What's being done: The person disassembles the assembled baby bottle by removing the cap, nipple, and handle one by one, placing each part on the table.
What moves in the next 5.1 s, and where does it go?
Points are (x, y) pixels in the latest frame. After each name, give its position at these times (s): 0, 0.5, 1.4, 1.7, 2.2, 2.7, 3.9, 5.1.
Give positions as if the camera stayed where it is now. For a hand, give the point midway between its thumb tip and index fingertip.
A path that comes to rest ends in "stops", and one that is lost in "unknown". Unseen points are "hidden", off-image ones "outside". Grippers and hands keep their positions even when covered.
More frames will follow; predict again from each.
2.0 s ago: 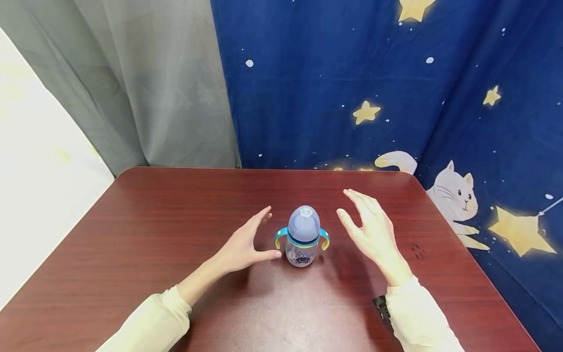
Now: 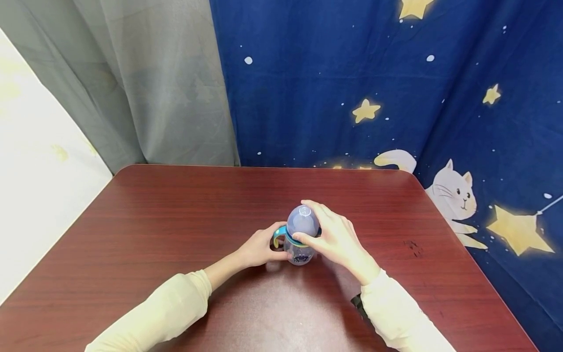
clear baby bottle with turquoise handles: (299, 251) (298, 249) (287, 255) (284, 257) (277, 269) (276, 269) (277, 273) hidden
translucent dome cap: (303, 221) (309, 219) (316, 224) (319, 229) (320, 252) (320, 254) (325, 266) (363, 242)
nipple with dark blue screw ring: (302, 233) (306, 229) (308, 233) (308, 237) (308, 255) (308, 256) (311, 267) hidden
left hand: (287, 240) (287, 239) (289, 249) (287, 252) (281, 266) (279, 267) (282, 273) unknown
right hand: (293, 218) (302, 216) (313, 222) (314, 229) (308, 257) (306, 260) (312, 271) (342, 249)

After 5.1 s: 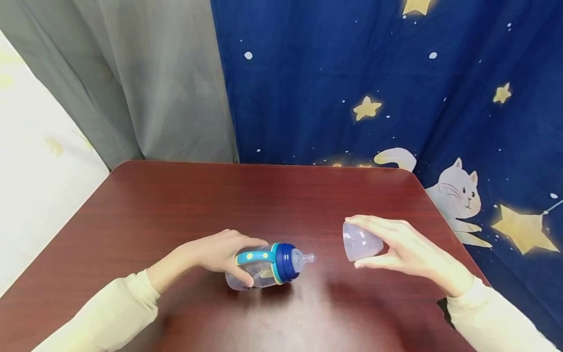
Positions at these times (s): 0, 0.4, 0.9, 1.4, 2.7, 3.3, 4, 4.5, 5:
clear baby bottle with turquoise handles: hidden (259, 253) (254, 253) (251, 253) stops
translucent dome cap: (362, 241) (360, 238) (373, 235) (385, 230) (385, 213) (395, 216) (389, 217) (382, 220) (374, 217)
nipple with dark blue screw ring: hidden (297, 246) (290, 244) (287, 244) (280, 238) stops
right hand: (341, 247) (352, 237) (363, 233) (376, 226) (384, 216) (386, 215) (382, 217) (379, 219) (378, 219)

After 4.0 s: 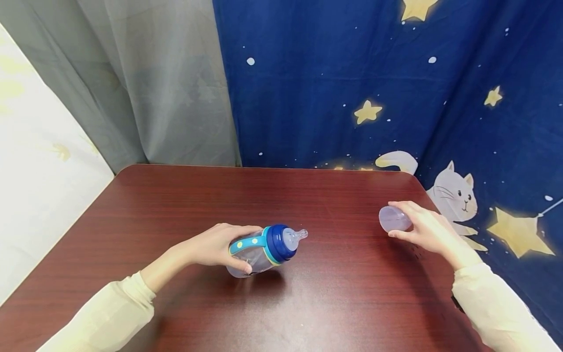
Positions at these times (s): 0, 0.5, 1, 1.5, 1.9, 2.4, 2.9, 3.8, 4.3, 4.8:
translucent dome cap: (395, 219) (387, 222) (379, 220) (362, 218) (362, 218) (362, 218) (362, 218) (362, 218) (362, 218) (289, 221)
right hand: (384, 220) (381, 221) (380, 222) (381, 223) (381, 221) (378, 221) (375, 220) (351, 216) (301, 211) (286, 221)

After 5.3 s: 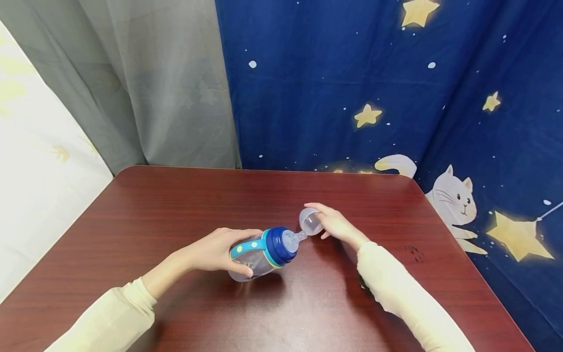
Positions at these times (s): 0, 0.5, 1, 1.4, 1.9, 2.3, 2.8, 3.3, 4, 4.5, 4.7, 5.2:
clear baby bottle with turquoise handles: (252, 256) (255, 257) (253, 257) (254, 257) (254, 257) (252, 257) (253, 257) (256, 256) (263, 255) (268, 259) stops
translucent dome cap: (311, 221) (349, 200) (349, 205) (355, 211) (360, 220) (364, 224) (366, 230) (373, 230) stops
nipple with dark blue screw ring: (284, 243) (286, 244) (284, 244) (284, 243) (285, 242) (284, 242) (284, 242) (287, 240) (294, 240) (299, 247) stops
left hand: (254, 254) (256, 255) (255, 255) (255, 255) (256, 254) (254, 254) (255, 255) (258, 253) (265, 254) (270, 258) stops
right hand: (305, 210) (350, 194) (352, 191) (347, 205) (348, 219) (355, 222) (358, 227) (351, 210) (314, 212) (286, 244) (286, 249) (289, 253)

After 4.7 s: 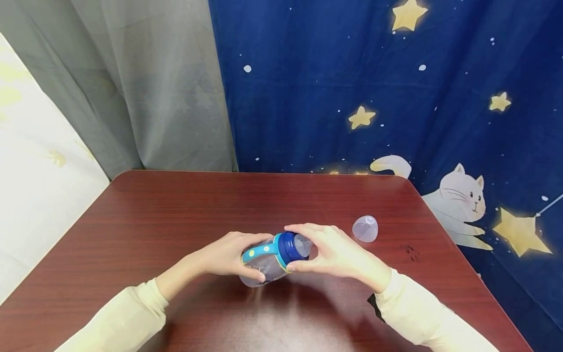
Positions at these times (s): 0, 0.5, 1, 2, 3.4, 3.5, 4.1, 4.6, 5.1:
right hand: (281, 250) (284, 253) (287, 255) (289, 251) (290, 249) (291, 248) (292, 254) stops

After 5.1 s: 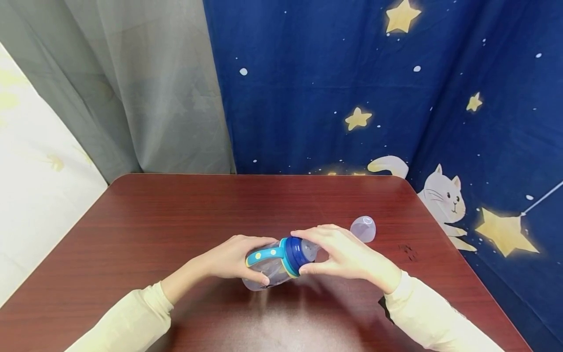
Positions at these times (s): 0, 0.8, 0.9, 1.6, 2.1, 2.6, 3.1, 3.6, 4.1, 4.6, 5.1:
nipple with dark blue screw ring: (302, 252) (301, 253) (301, 253) (303, 253) (301, 252) (303, 253) (302, 256) (305, 255) (309, 251) (313, 242) (316, 231)
right hand: (291, 253) (292, 259) (292, 257) (292, 257) (292, 257) (289, 255) (291, 261) (293, 260) (298, 256) (302, 247) (304, 238)

